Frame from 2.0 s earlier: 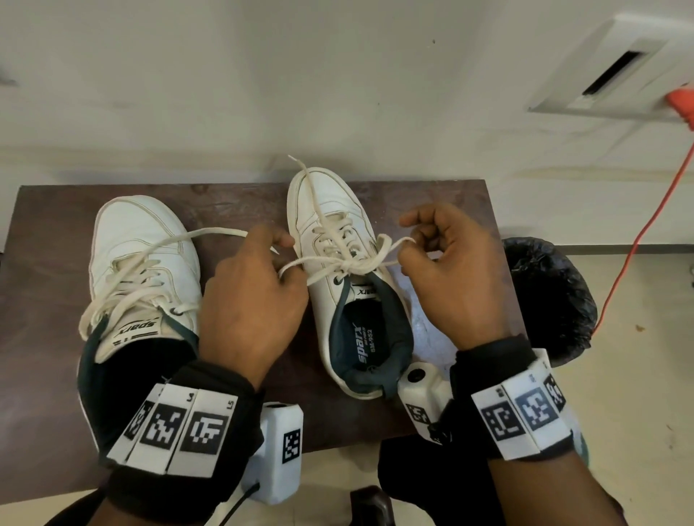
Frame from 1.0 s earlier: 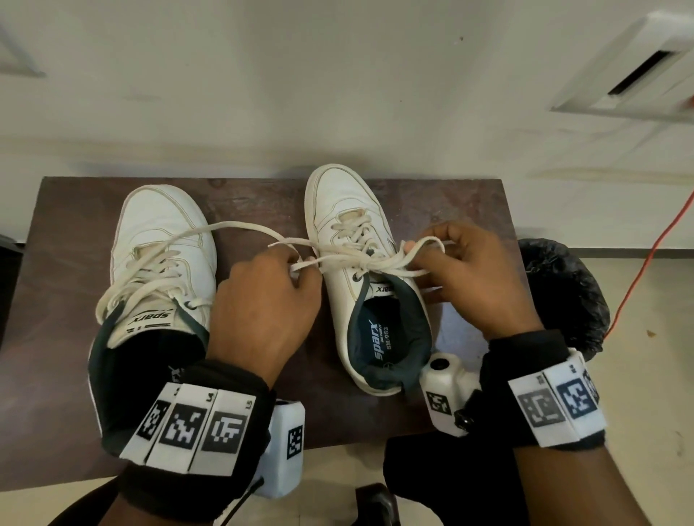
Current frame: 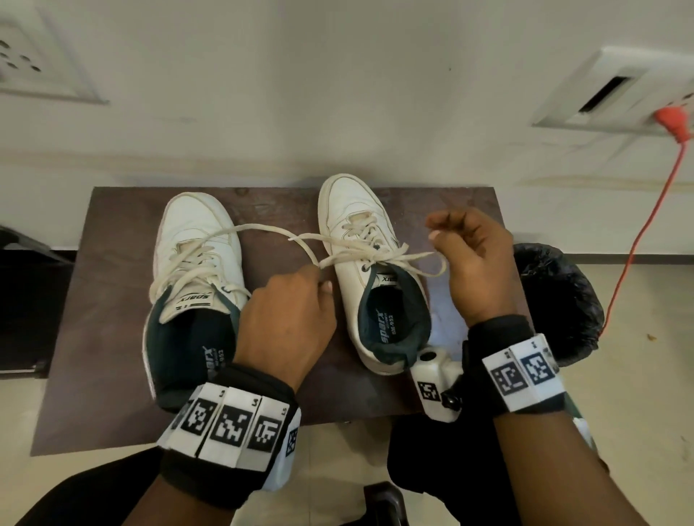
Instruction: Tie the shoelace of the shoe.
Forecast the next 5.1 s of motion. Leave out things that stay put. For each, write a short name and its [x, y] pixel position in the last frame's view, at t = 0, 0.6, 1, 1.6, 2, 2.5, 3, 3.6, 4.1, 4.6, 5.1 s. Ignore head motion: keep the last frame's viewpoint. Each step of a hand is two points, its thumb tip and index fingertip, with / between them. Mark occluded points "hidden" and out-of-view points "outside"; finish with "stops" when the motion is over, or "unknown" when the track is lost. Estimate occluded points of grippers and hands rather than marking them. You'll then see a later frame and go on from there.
left hand: [329, 281]/[323, 289] [170, 335]/[160, 297] [193, 320]/[191, 291] [160, 300]/[164, 306] [79, 243]/[129, 304] [149, 269]/[160, 276] [105, 264]/[116, 269] [83, 268]/[85, 267] [157, 219]/[167, 211] [177, 226]/[206, 236] [177, 229]/[182, 197]
right hand: [435, 235]/[426, 221] [212, 327]/[222, 305] [214, 319]/[215, 300] [233, 313]/[226, 318] [245, 254]/[252, 321] [253, 234]/[247, 248] [285, 211]/[269, 225] [293, 208]/[282, 234] [214, 258]/[181, 251] [199, 217]/[192, 257] [187, 244]/[193, 273]

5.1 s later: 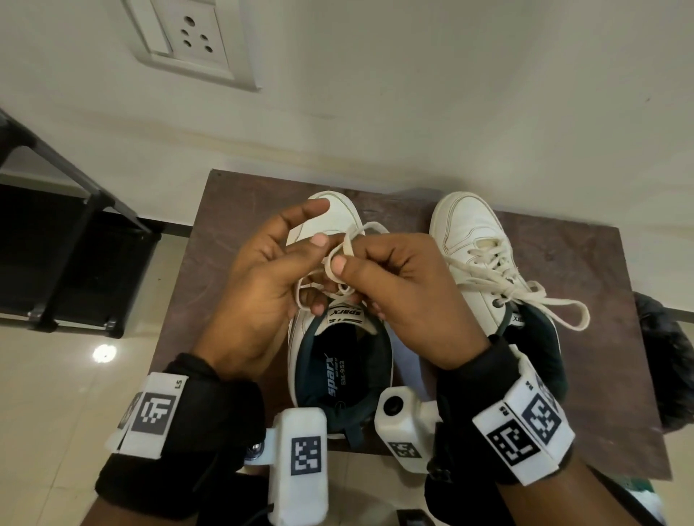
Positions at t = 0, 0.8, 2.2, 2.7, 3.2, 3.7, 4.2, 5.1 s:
white sneaker with green lining: [340, 311] [343, 310] [337, 309] [335, 310] [335, 308] [340, 305] [337, 251] [344, 278]
left hand: [335, 237]/[332, 201] [344, 266]/[307, 213] [183, 205]/[183, 210] [280, 279]/[307, 260] [301, 278]/[314, 271] [291, 245]/[301, 242] [252, 242]/[256, 242] [320, 261]/[324, 263]
right hand: [340, 255]/[339, 285] [373, 224]/[365, 239] [400, 212]/[392, 245] [373, 245]/[396, 243] [344, 269]/[342, 268] [362, 249]/[358, 255] [419, 233]/[414, 246] [366, 261]/[364, 263]

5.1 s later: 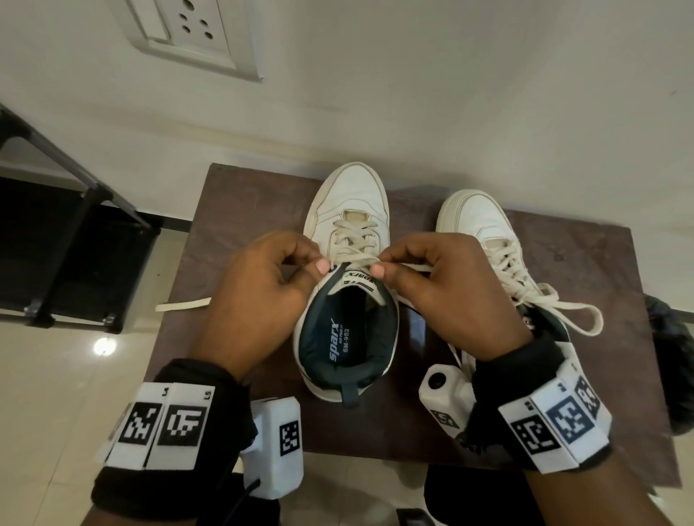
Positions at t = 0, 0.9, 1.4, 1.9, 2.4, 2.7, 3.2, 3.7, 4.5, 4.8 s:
left hand: [325, 260]/[329, 262] [303, 211]/[330, 227] [358, 234]/[375, 224] [361, 237]/[366, 215] [372, 247]/[369, 233] [351, 247]/[357, 201] [348, 251]/[344, 242] [297, 243]/[282, 256] [261, 232]/[258, 268] [284, 255]/[259, 217]
right hand: [373, 261]/[370, 263] [401, 215]/[380, 231] [377, 232]/[369, 197] [365, 247]/[363, 227] [374, 222]/[365, 234] [364, 232]/[367, 235] [365, 235]/[369, 233] [396, 245]/[406, 261] [417, 260]/[415, 276] [411, 271]/[407, 279]

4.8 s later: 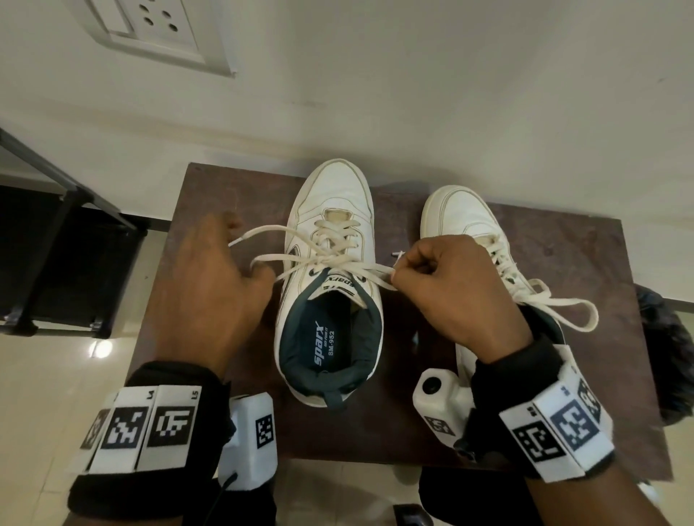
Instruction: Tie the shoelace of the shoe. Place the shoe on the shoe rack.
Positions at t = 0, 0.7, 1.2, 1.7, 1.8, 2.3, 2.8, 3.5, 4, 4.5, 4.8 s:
white sneaker with green lining: [331, 279] [330, 279] [330, 279] [331, 279] [331, 279] [330, 280] [331, 279] [331, 281] [343, 293] [332, 320] [328, 318]
white sneaker with green lining: [503, 284] [503, 284] [503, 284] [503, 284] [503, 284] [503, 284] [503, 284] [503, 284] [503, 284] [570, 430] [550, 406]
left hand: [266, 258]/[240, 219] [289, 243]/[283, 257] [282, 236]/[278, 250] [256, 263]/[251, 292] [261, 258]/[258, 281] [296, 254]/[299, 212] [281, 248]/[278, 261] [279, 247]/[270, 237] [379, 307]/[373, 311] [375, 441]/[358, 385] [382, 423]/[357, 382]
right hand: [398, 271]/[394, 279] [376, 249]/[386, 280] [372, 252]/[364, 247] [398, 271]/[407, 291] [393, 264]/[396, 277] [356, 271]/[354, 260] [374, 262]/[369, 271] [375, 257]/[373, 255] [434, 326]/[425, 304] [497, 468]/[473, 428] [450, 444]/[459, 411]

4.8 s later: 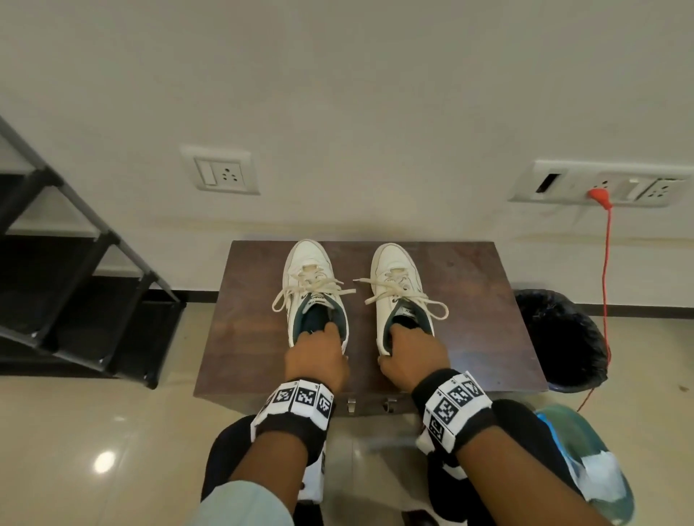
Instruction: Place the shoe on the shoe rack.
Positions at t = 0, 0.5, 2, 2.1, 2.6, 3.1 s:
white sneaker with green lining: [312, 297] [315, 294] outside outside outside hidden
white sneaker with green lining: [400, 299] [389, 299] outside outside outside hidden
left hand: [347, 351]/[332, 333] [338, 350]/[337, 341] outside outside outside outside
right hand: [383, 355]/[390, 342] [371, 349]/[368, 341] outside outside outside outside

